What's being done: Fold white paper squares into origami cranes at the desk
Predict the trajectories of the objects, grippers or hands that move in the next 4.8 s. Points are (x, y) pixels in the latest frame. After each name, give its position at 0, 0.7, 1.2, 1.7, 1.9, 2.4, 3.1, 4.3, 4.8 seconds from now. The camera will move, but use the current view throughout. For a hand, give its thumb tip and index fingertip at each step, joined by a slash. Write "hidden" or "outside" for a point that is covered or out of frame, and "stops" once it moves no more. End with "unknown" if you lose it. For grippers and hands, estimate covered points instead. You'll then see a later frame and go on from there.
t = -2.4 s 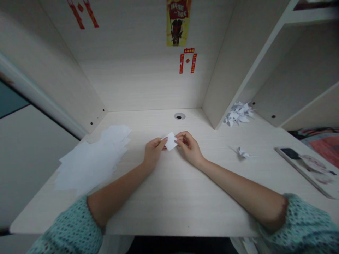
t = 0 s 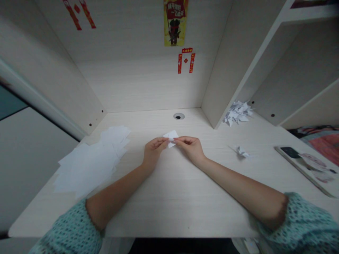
left hand: (170, 142)/(169, 141) (167, 141)/(166, 141) (168, 141)/(166, 142) (169, 141)/(166, 143) (169, 141)/(165, 144) (169, 142)/(162, 141) (168, 141)/(160, 140) (170, 142)/(160, 135) (169, 141)/(166, 138)

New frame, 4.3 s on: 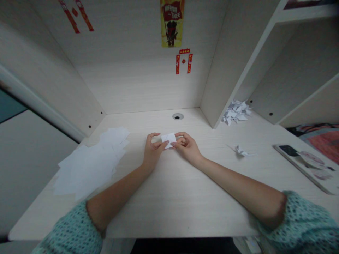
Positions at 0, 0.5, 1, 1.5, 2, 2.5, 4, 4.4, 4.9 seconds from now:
left hand: (169, 143)/(159, 136) (168, 142)/(165, 139) (168, 143)/(166, 135) (168, 145)/(169, 141) (168, 143)/(168, 140) (168, 142)/(165, 140) (168, 142)/(158, 141) (168, 143)/(160, 141) (165, 142)/(155, 140)
right hand: (172, 143)/(175, 137) (170, 145)/(170, 144) (174, 142)/(173, 138) (173, 145)/(172, 140) (173, 143)/(173, 141) (173, 143)/(173, 141) (173, 142)/(175, 141) stops

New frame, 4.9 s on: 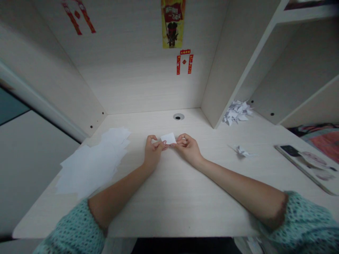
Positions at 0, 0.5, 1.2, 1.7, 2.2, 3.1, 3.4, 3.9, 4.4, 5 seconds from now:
folded white origami paper: (168, 139) (169, 141) (175, 143) (172, 140) (173, 143) (172, 138) stops
left hand: (166, 142)/(156, 140) (165, 142)/(158, 138) (172, 145)/(168, 137) (170, 145)/(169, 139) (167, 144)/(169, 141) (169, 143)/(169, 142) (168, 143)/(169, 141) stops
right hand: (171, 145)/(178, 142) (172, 146)/(178, 141) (178, 139)/(174, 136) (178, 146)/(172, 132) (172, 146)/(169, 139) (175, 142)/(174, 142) stops

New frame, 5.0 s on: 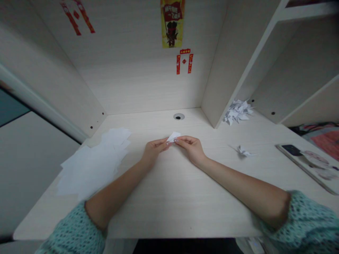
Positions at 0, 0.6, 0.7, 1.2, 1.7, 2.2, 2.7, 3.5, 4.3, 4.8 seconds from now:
left hand: (170, 143)/(170, 138) (171, 144)/(172, 142) (171, 144)/(171, 142) (170, 142)/(171, 143) stops
right hand: (176, 141)/(176, 140) (175, 142)/(175, 142) (175, 142)/(175, 142) (175, 142)/(178, 140) (175, 142)/(180, 141) (175, 142)/(180, 142) (175, 142)/(180, 143) (175, 141)/(186, 145) (173, 144)/(175, 148) (174, 141)/(175, 147)

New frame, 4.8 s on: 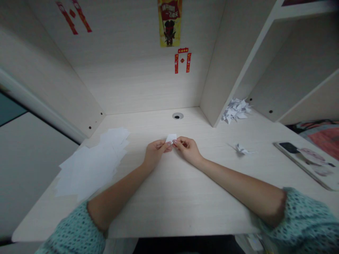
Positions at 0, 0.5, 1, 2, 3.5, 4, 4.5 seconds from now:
folded white origami paper: (171, 139) (174, 143) (174, 143) (175, 145) (171, 143) (170, 138) (168, 140)
left hand: (171, 143)/(171, 145) (174, 150)/(172, 153) (173, 146)/(175, 148) (174, 147)/(176, 150) (169, 140)/(169, 139) (168, 140)/(167, 141) (167, 140)/(162, 133)
right hand: (173, 141)/(174, 146) (173, 143)/(175, 149) (173, 141)/(176, 147) (174, 141)/(173, 144) (177, 139)/(176, 144) (172, 145)/(171, 132) (174, 143)/(173, 137)

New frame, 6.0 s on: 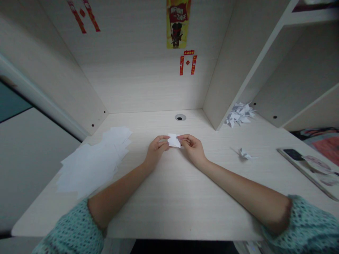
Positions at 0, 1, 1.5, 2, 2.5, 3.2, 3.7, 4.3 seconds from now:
left hand: (171, 143)/(170, 139) (167, 142)/(166, 133) (172, 145)/(167, 131) (172, 144)/(167, 132) (172, 145)/(166, 130) (172, 145)/(169, 133) (173, 146)/(170, 134) (170, 143)/(165, 131)
right hand: (180, 141)/(178, 139) (173, 146)/(172, 143) (174, 147)/(173, 146) (174, 145)/(174, 146) (178, 143)/(175, 141) (180, 142)/(178, 139) (182, 138)/(184, 140) (178, 141)/(177, 136)

